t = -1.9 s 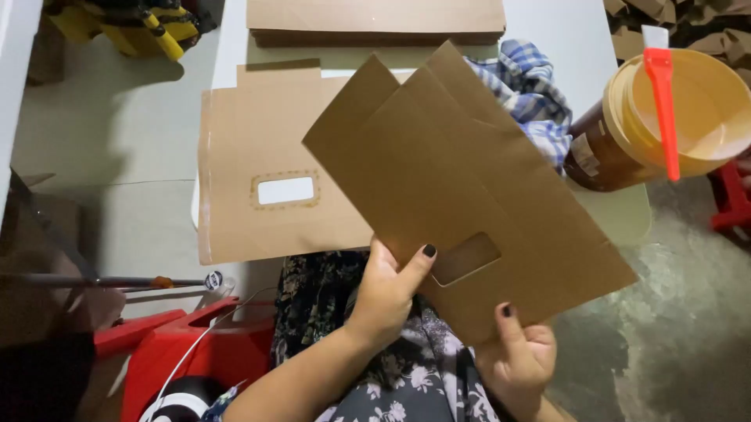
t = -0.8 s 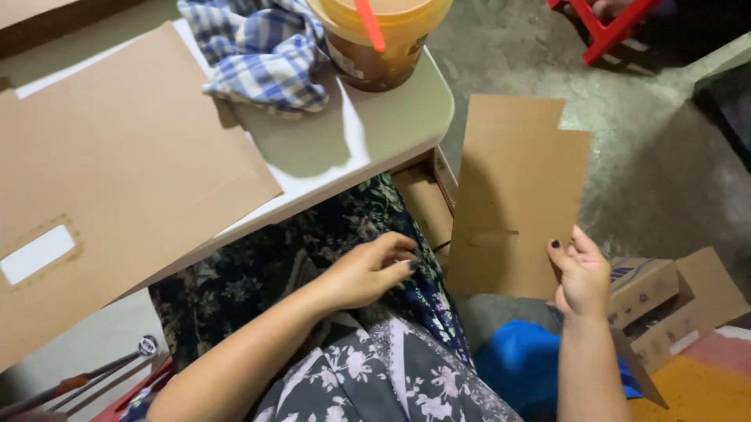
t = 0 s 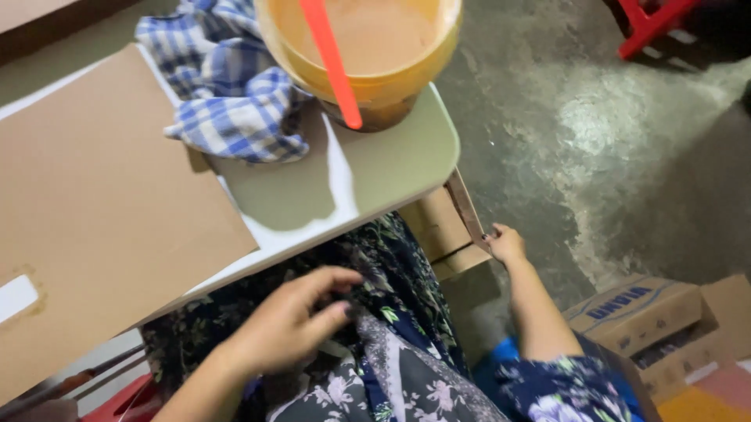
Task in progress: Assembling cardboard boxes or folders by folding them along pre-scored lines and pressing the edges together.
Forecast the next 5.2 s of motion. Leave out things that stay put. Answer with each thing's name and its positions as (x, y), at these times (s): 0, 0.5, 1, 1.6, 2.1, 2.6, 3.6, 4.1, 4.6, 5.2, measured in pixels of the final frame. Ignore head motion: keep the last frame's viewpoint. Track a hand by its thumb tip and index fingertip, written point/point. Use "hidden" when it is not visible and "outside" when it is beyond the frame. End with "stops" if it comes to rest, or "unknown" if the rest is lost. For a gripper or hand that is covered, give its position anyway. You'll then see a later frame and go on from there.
brown cardboard folder with window: (94, 205) (100, 220) (131, 223) (163, 212) (178, 200) (184, 203) (159, 195) (163, 198) stops
blue and white checked cloth: (229, 84) (229, 84) (205, 66) outside outside stops
left hand: (344, 309)/(358, 279) (243, 293)/(181, 230) (208, 297)/(186, 257) (206, 301)/(204, 253) (264, 276)/(228, 220) (246, 232)/(221, 187) (186, 113)/(178, 124) (232, 103)/(198, 84) (223, 93)/(215, 58) (237, 128)/(195, 46)
right hand: (485, 237)/(493, 224) (352, 223)/(328, 200) (215, 105)/(228, 0) outside (255, 163)/(270, 164) (265, 182)/(268, 161) (264, 210)/(256, 200) (256, 225)/(242, 192) (212, 263)/(223, 159) (214, 343)/(210, 237)

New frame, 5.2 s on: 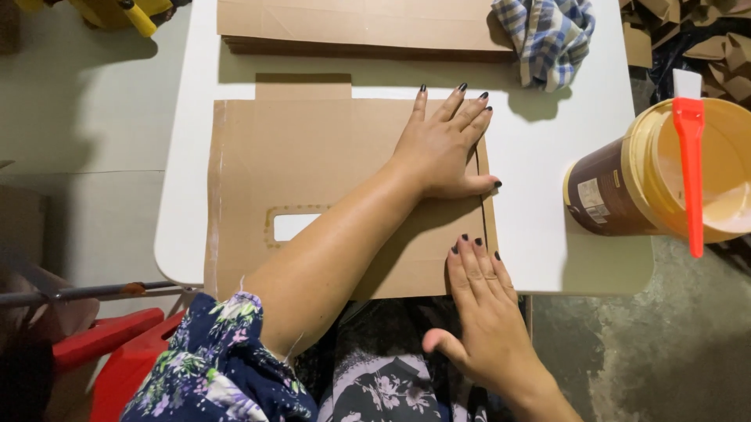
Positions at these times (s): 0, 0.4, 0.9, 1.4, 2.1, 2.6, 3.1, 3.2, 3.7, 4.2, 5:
left hand: (499, 182)/(491, 109) (496, 204)/(490, 110) (496, 191)/(482, 110) (480, 194)/(477, 105) (484, 194)/(480, 106) (483, 186)/(497, 129) (489, 301)/(513, 280) (486, 296)/(506, 286) (487, 283)/(497, 277) (493, 289)/(490, 287) (488, 289)/(488, 285)
right hand: (420, 339)/(450, 254) (501, 307)/(507, 236) (518, 248)/(489, 217) (484, 168)/(488, 176) (484, 139)/(492, 146) (486, 247)/(485, 218) (492, 248)/(488, 237) (499, 244)/(492, 239) (496, 252)/(489, 228) (470, 186)/(468, 150) (474, 169)/(466, 140)

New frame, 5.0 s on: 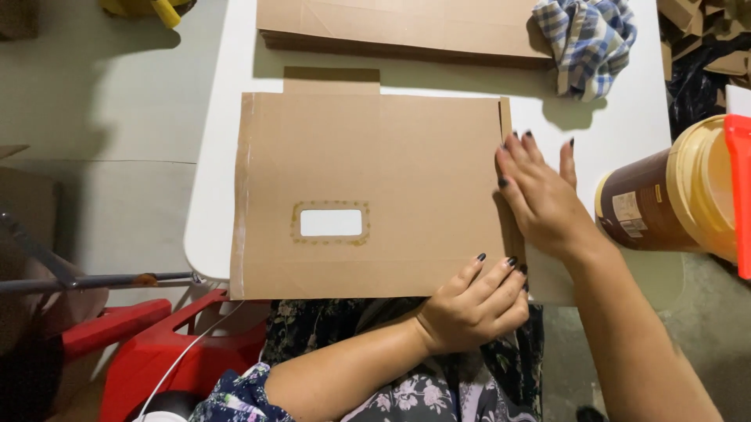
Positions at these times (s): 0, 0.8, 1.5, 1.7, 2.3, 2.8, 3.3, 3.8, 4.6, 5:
brown cardboard folder with window: (375, 195) (379, 195) (416, 214) (424, 211) (341, 198) (354, 187) (360, 194) (361, 202) (347, 198) (412, 218)
left hand: (521, 302)/(520, 297) (387, 321)/(369, 224) (409, 328)/(393, 230) (422, 324)/(401, 224) (429, 333)/(412, 220) (365, 250)/(366, 187) (419, 294)/(422, 228) (417, 306)/(407, 245) (383, 317)/(391, 294) (358, 314)/(384, 296)
right hand: (506, 179)/(497, 149) (522, 237)/(516, 227) (580, 210)/(557, 200) (592, 198)/(518, 152) (343, 222)/(372, 162) (374, 144)/(400, 111) (418, 265)/(413, 223) (415, 299)/(411, 258) (410, 315)/(405, 281) (503, 175)/(524, 128)

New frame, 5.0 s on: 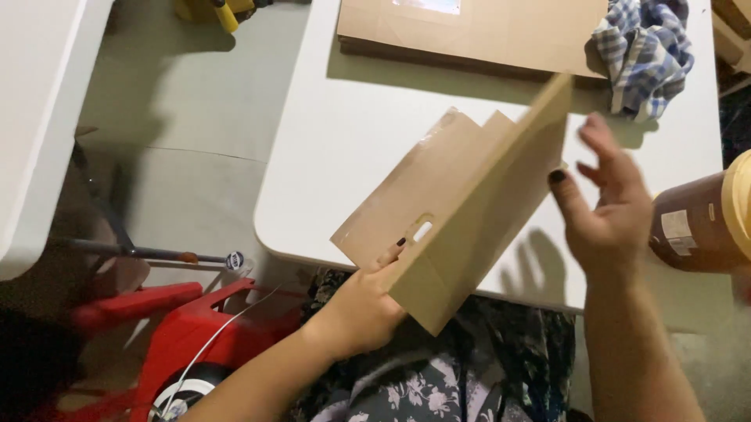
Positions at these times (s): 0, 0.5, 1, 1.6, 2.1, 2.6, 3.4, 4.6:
brown cardboard folder with window: (464, 211) (488, 244) (464, 272) (472, 272) (479, 269) (497, 192) (512, 210) (504, 216)
left hand: (404, 295)/(430, 281) (347, 329)/(364, 203) (338, 300)/(352, 284) (382, 222)/(366, 183) (391, 202)/(372, 171) (400, 140)/(389, 121) (395, 175)/(368, 169) (391, 175)/(362, 175)
right hand: (559, 173)/(583, 132) (646, 193)/(659, 133) (597, 200)/(589, 194) (602, 229)/(599, 234) (598, 227)/(591, 235) (630, 161)/(630, 164) (664, 209)/(670, 212) (659, 216)/(677, 223)

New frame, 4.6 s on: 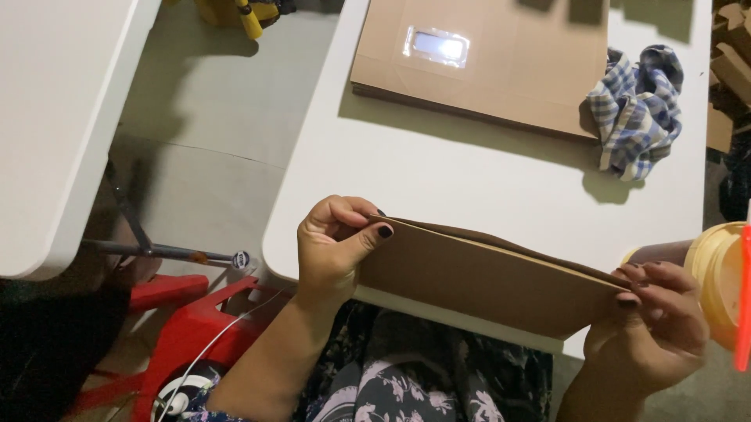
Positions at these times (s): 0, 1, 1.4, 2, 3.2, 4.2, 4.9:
brown cardboard folder with window: (483, 275) (481, 279) (473, 259) (452, 260) (459, 262) (463, 263) (480, 222)
left hand: (387, 231)/(361, 230) (375, 232)/(357, 213) (383, 199)/(368, 184) (382, 193)/(380, 172) (463, 268)/(450, 215) (411, 217)/(402, 193) (419, 286)/(423, 281)
right hand: (624, 286)/(639, 295) (609, 290)/(658, 283) (594, 240)/(631, 236) (531, 223)/(554, 204) (466, 241)/(465, 210) (525, 240)/(521, 216) (609, 156)/(643, 116)

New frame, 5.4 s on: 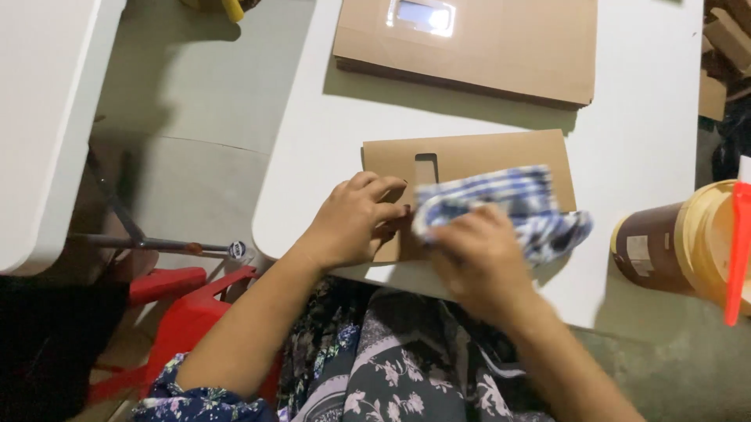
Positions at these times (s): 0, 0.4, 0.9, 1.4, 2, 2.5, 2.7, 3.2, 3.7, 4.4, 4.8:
brown cardboard folder with window: (467, 188) (467, 191) (467, 195) (471, 194) (470, 195) (462, 195) (451, 194) (445, 195) (443, 194) (442, 191) (429, 195)
blue and white checked cloth: (502, 215) (541, 236) (571, 273) (472, 257) (481, 262) (567, 264) (572, 296) (532, 268) (577, 268) (567, 267) (564, 170)
left hand: (389, 234)/(401, 217) (391, 243)/(402, 213) (382, 234)/(401, 221) (388, 250)/(409, 209) (389, 239)/(407, 214) (401, 248)/(402, 217) (393, 252)/(395, 222) (403, 265)/(391, 232) (404, 261)/(391, 232) (405, 262)/(390, 233) (402, 275)/(388, 237)
right hand: (434, 247)/(425, 240) (471, 254)/(461, 245) (520, 278)/(510, 252) (404, 275)/(383, 256) (411, 297)/(393, 292) (518, 275)/(512, 254) (534, 298)/(529, 281) (480, 284)/(466, 253) (531, 259)/(531, 237) (513, 258)/(508, 238) (561, 214)/(549, 195)

